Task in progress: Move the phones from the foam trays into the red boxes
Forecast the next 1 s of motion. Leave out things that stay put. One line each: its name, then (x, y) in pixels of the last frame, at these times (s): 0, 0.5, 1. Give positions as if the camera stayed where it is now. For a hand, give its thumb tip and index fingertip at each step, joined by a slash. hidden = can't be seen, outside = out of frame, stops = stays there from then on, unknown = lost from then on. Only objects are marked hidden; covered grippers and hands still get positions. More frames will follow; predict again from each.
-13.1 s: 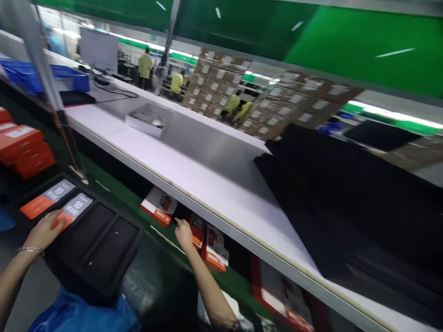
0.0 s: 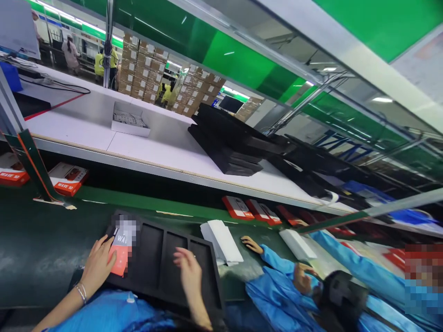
phone in grey-orange wrap: (123, 246) (125, 251) (134, 252)
left hand: (112, 251)/(112, 239) (124, 251)/(119, 237) (127, 251)/(127, 253)
right hand: (187, 260)/(180, 255) (138, 256)/(133, 256) unknown

